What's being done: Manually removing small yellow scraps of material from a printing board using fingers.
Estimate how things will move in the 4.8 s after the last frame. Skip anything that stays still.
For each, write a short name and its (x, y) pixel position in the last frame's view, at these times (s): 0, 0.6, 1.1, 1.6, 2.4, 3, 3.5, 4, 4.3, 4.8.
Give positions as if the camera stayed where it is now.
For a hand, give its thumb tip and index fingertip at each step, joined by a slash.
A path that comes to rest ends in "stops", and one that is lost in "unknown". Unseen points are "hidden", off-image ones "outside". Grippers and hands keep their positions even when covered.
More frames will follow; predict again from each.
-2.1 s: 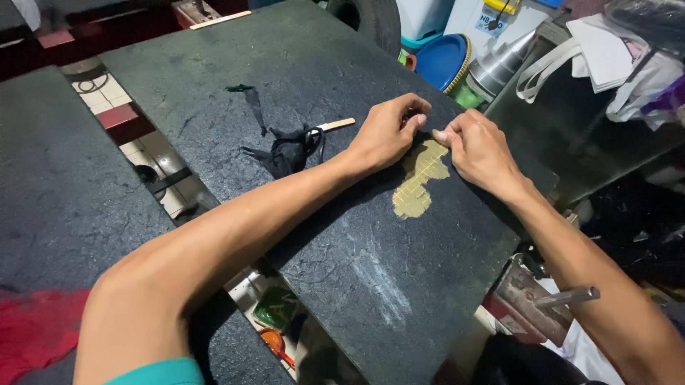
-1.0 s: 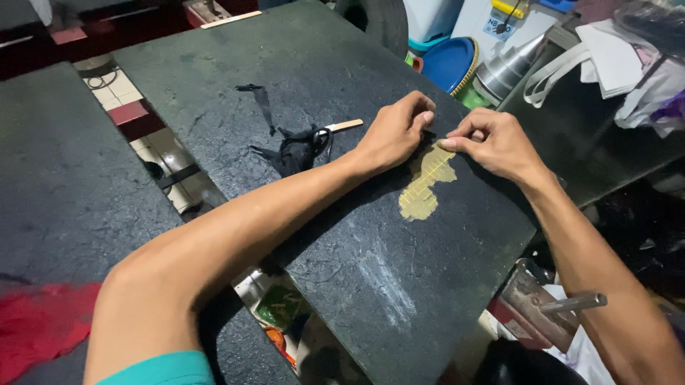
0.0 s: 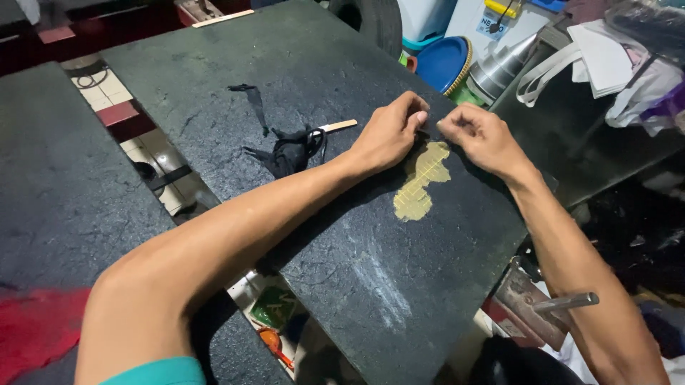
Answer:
left hand: (423, 113)/(426, 111) (424, 113)/(426, 111) (428, 111)/(428, 114) (432, 112)/(432, 112) (428, 128)/(432, 111) (419, 126)/(437, 118) (434, 134)/(438, 121) (444, 138)/(436, 124) (437, 133)/(438, 116) (426, 111)/(435, 114)
right hand: (441, 126)/(440, 128) (432, 134)/(437, 134) (436, 126)/(443, 134) (463, 114)/(451, 120) (467, 103)/(457, 114) (458, 116)/(457, 130) (462, 115)/(442, 119) (453, 124)/(433, 117) (450, 125)/(433, 118) (467, 104)/(463, 107)

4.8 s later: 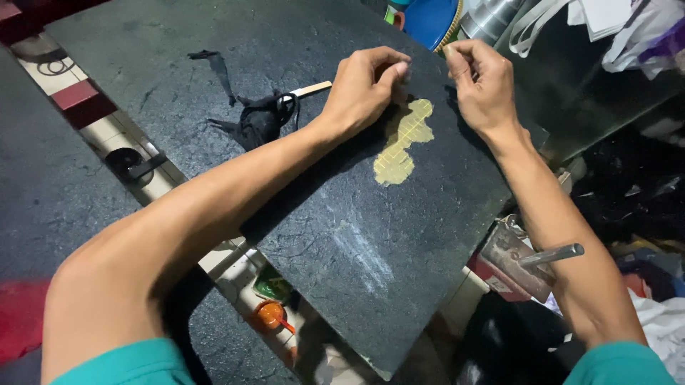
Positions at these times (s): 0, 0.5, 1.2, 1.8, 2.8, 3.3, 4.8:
small dark wad of scraps: (404, 79) (397, 71) (389, 60) hidden hidden hidden hidden
left hand: (402, 63)/(413, 67) (415, 58)/(396, 87) (382, 37)/(386, 70) (392, 59)/(398, 47) (390, 61)/(395, 51) (368, 79)/(395, 65) (381, 57)/(395, 58)
right hand: (448, 52)/(445, 58) (432, 89)/(422, 87) (421, 93)/(416, 86) (410, 89)/(416, 95) (408, 92)/(412, 93) (411, 82)/(419, 90) (413, 80)/(421, 90)

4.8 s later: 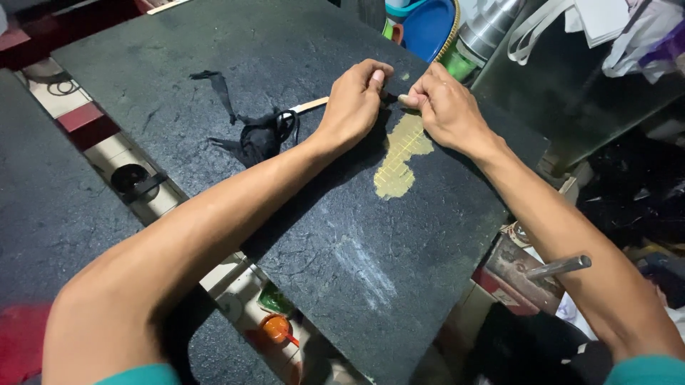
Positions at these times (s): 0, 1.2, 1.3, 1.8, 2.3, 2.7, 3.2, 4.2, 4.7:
small dark wad of scraps: hidden hidden hidden hidden (395, 83) (404, 80) (412, 85) (399, 80) (394, 84)
left hand: (378, 72)/(392, 72) (381, 74)/(392, 70) (381, 74)/(391, 71) (382, 74)/(392, 70) (408, 88)/(415, 72) (405, 87)/(412, 68) (411, 92)/(420, 77) (412, 97)/(405, 68) (401, 88)/(409, 71)
right hand: (411, 93)/(419, 103) (405, 103)/(413, 106) (414, 97)/(420, 108) (437, 96)/(439, 107) (437, 64)/(455, 56) (445, 60)/(436, 82) (433, 70)/(434, 93) (434, 79)/(407, 85) (449, 71)/(402, 85)

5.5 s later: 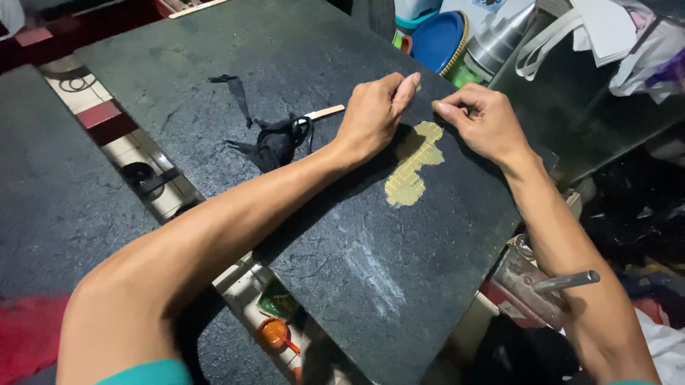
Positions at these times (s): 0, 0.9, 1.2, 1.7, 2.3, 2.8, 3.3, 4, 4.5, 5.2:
left hand: (414, 79)/(405, 103) (397, 91)/(410, 64) (407, 76)/(405, 99) (422, 85)/(419, 93) (378, 80)/(392, 74) (376, 79)/(391, 76) (377, 80)/(392, 75) (380, 79)/(393, 77) (394, 74)/(399, 86) (395, 77)/(398, 88)
right hand: (437, 108)/(436, 108) (438, 132)/(438, 125) (437, 125)/(438, 127) (446, 105)/(441, 108) (427, 112)/(419, 114) (429, 106)/(421, 110) (414, 121)/(414, 118) (423, 106)/(426, 115) (424, 105)/(428, 113) (415, 111)/(420, 118)

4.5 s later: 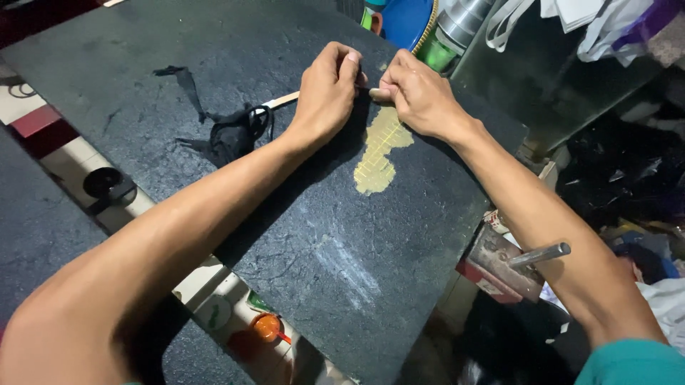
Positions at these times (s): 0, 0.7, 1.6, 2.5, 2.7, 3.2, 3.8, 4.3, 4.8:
right hand: (391, 85)/(396, 93) (382, 92)/(387, 100) (381, 81)/(395, 95) (390, 88)/(398, 99) (393, 84)/(398, 97) (386, 92)/(398, 101) (387, 83)/(406, 94) (381, 95)/(384, 82) (389, 89)/(399, 97)

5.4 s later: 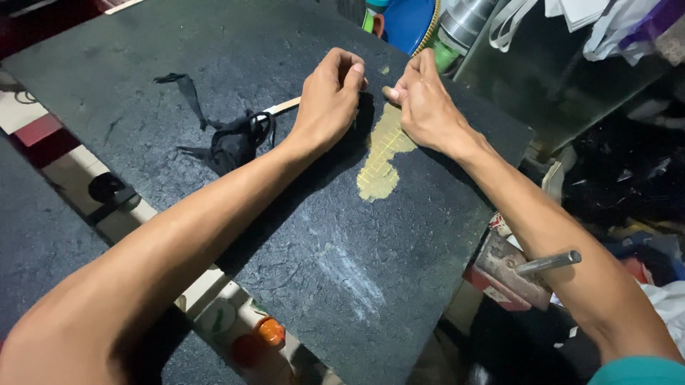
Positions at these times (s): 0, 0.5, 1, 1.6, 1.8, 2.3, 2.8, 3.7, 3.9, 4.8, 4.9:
right hand: (399, 88)/(407, 99) (403, 66)/(394, 82) (391, 94)/(403, 102) (398, 86)/(411, 99) (397, 88)/(409, 97) (388, 97)/(400, 101) (395, 92)/(406, 104) (406, 84)/(413, 89) (403, 84)/(409, 83) (405, 94)/(410, 95) (403, 94)/(408, 102)

